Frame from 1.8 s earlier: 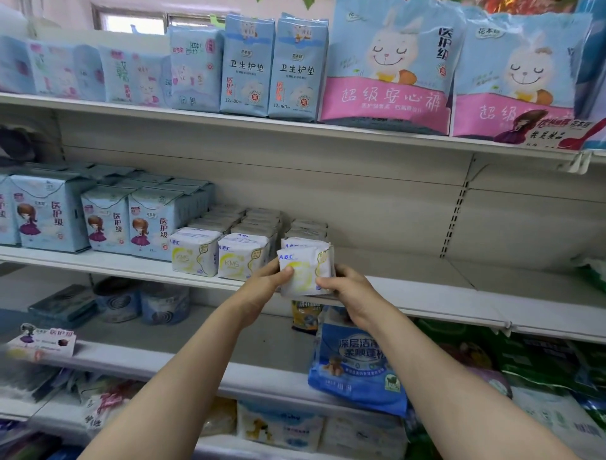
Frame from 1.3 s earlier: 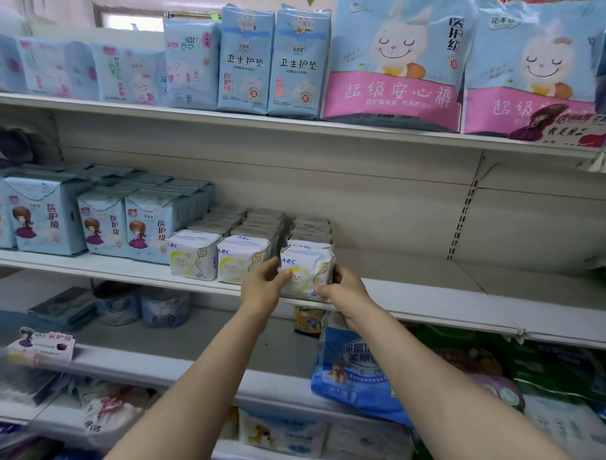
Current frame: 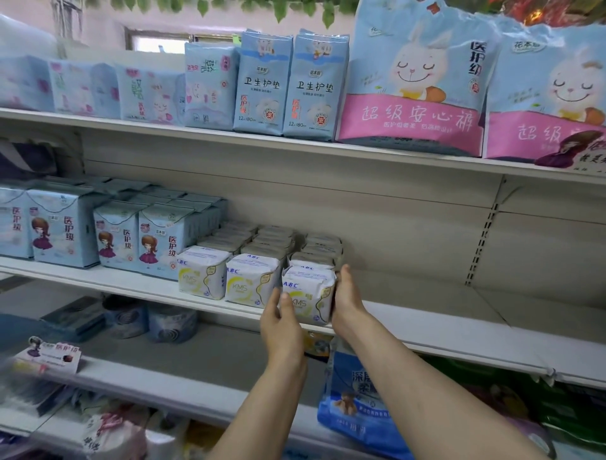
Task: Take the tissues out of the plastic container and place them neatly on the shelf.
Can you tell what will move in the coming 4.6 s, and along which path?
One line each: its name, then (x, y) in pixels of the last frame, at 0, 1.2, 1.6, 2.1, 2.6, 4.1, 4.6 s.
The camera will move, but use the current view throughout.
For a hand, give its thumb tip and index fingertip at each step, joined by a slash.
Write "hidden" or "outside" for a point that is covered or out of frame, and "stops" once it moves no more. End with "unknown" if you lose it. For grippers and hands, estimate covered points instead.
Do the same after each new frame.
white and yellow ABC pack: (308, 293) (302, 293) (299, 294) (300, 294) (299, 295) (284, 278) (284, 278)
left hand: (283, 294)/(277, 286) (283, 288)/(265, 286) (280, 291)/(263, 287) (281, 291)/(265, 288) (279, 292)/(264, 290) outside outside
right hand: (346, 267)/(308, 277) (346, 248)/(322, 259) (337, 246)/(312, 256) (333, 237)/(308, 251) (345, 247)/(330, 257) outside outside

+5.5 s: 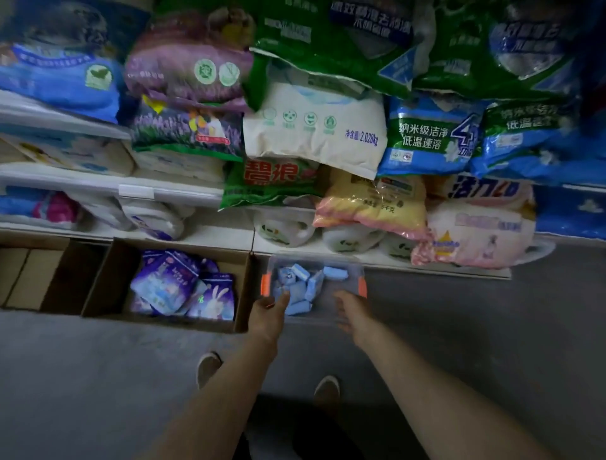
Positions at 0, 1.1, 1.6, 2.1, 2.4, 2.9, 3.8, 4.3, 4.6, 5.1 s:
small blue tissue pack: (314, 285) (314, 285) (315, 285) (309, 289) (308, 289) (304, 290) (295, 284) (295, 286) (297, 285) (302, 284)
small blue tissue pack: (335, 273) (335, 273) (335, 273) (335, 273) (335, 273) (335, 273) (331, 277) (332, 284) (332, 285) (336, 282)
left hand: (289, 294)/(284, 305) (290, 291)/(289, 297) (310, 286)/(304, 284) (310, 291)/(309, 290) (304, 289)/(305, 290) (303, 290)/(301, 289) (295, 288)/(293, 286) (295, 289)/(292, 289) (297, 287)/(294, 287) (301, 285)/(302, 286)
right hand: (334, 293)/(332, 299) (326, 293)/(325, 297) (322, 276)/(323, 277) (329, 277)/(321, 280) (315, 287)/(314, 287) (314, 293)/(315, 290) (343, 273)/(343, 276) (341, 276)/(339, 280) (342, 275)/(340, 280) (339, 261)/(337, 270)

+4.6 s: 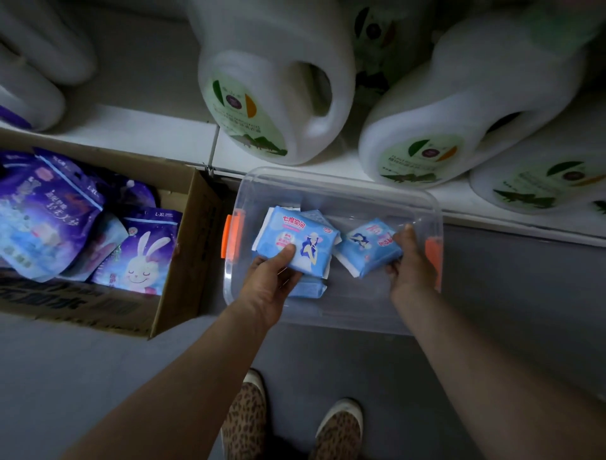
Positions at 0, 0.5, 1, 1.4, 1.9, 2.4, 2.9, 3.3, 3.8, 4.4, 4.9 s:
small blue tissue pack: (296, 242) (307, 248) (305, 218) hidden hidden hidden hidden hidden hidden hidden hidden
small blue tissue pack: (369, 248) (420, 248) (523, 221) hidden hidden hidden hidden hidden hidden hidden hidden
left hand: (296, 248)/(290, 245) (299, 251)/(305, 252) (283, 222)/(300, 225) unknown
right hand: (397, 227)/(390, 239) (446, 175)/(413, 212) (518, 176)/(485, 116) unknown

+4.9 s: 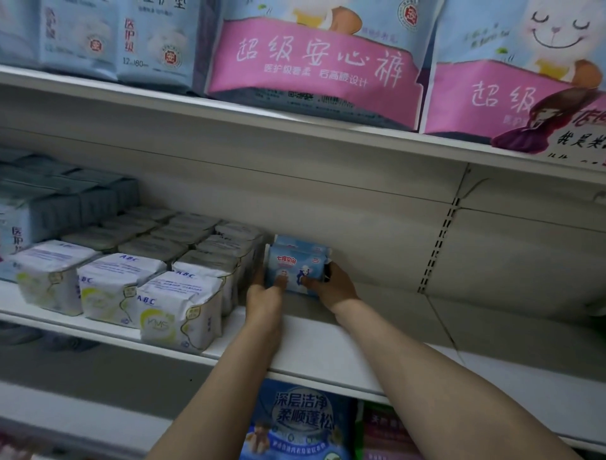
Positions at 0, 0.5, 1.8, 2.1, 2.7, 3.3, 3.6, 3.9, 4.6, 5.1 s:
small blue tissue pack: (295, 268) (285, 261) (320, 286) stops
small blue tissue pack: (303, 244) (294, 237) (330, 268) stops
left hand: (286, 276)/(275, 267) (276, 270)/(271, 265) outside outside outside outside outside outside outside outside
right hand: (298, 281)/(309, 267) (286, 274)/(296, 260) outside outside outside outside outside outside outside outside

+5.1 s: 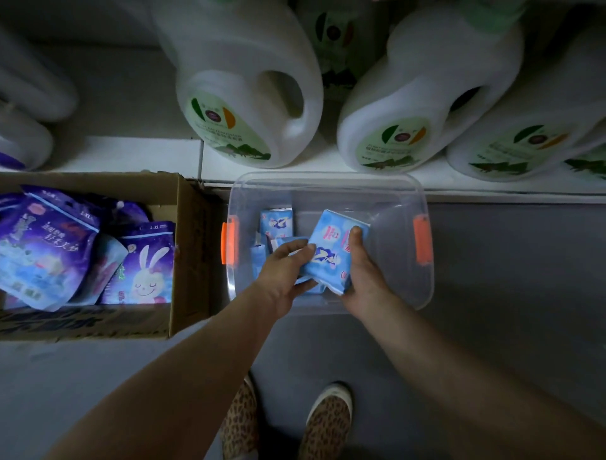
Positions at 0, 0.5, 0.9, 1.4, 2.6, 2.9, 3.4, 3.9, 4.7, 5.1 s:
small blue tissue pack: (334, 250) (335, 243) (357, 233) (358, 235) hidden hidden hidden hidden hidden hidden
small blue tissue pack: (287, 244) (287, 244) (302, 253) (309, 251) hidden hidden hidden hidden hidden hidden
left hand: (317, 249)/(313, 246) (313, 255)/(301, 251) (299, 242)/(278, 231) (301, 259)/(295, 250) unknown
right hand: (350, 228)/(322, 242) (344, 249)/(342, 254) (377, 227)/(366, 236) (378, 229)/(369, 239) unknown

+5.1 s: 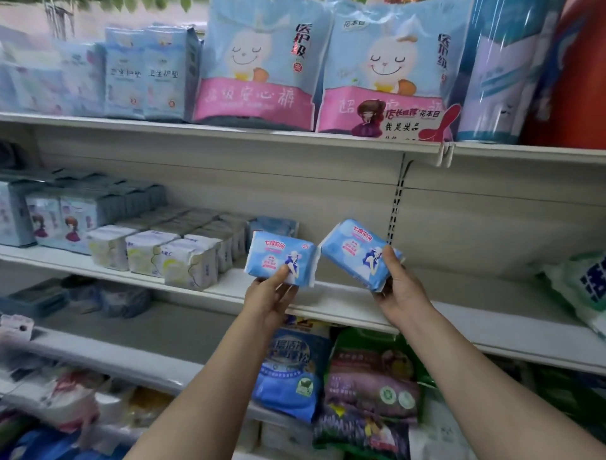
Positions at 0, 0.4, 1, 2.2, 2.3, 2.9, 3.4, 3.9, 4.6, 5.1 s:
small blue tissue pack: (360, 254) (348, 255) (345, 246) (266, 259) (264, 256) (263, 253) (258, 256) (258, 256) (258, 256) hidden
small blue tissue pack: (281, 258) (268, 244) (268, 243) (267, 234) (267, 234) (267, 234) (267, 234) (267, 234) hidden hidden
left hand: (289, 269)/(286, 269) (273, 252)/(268, 258) (274, 246)/(262, 254) (244, 255)/(244, 250) (245, 257)/(244, 249) (250, 260)/(246, 250) (259, 261)/(246, 256) (328, 330)/(320, 331) outside outside
right hand: (381, 246)/(373, 253) (363, 247)/(362, 253) (359, 238)/(358, 244) (276, 252)/(283, 252) (273, 256)/(279, 250) (275, 266)/(285, 254) (291, 269)/(294, 261) (368, 333)/(362, 324) outside outside

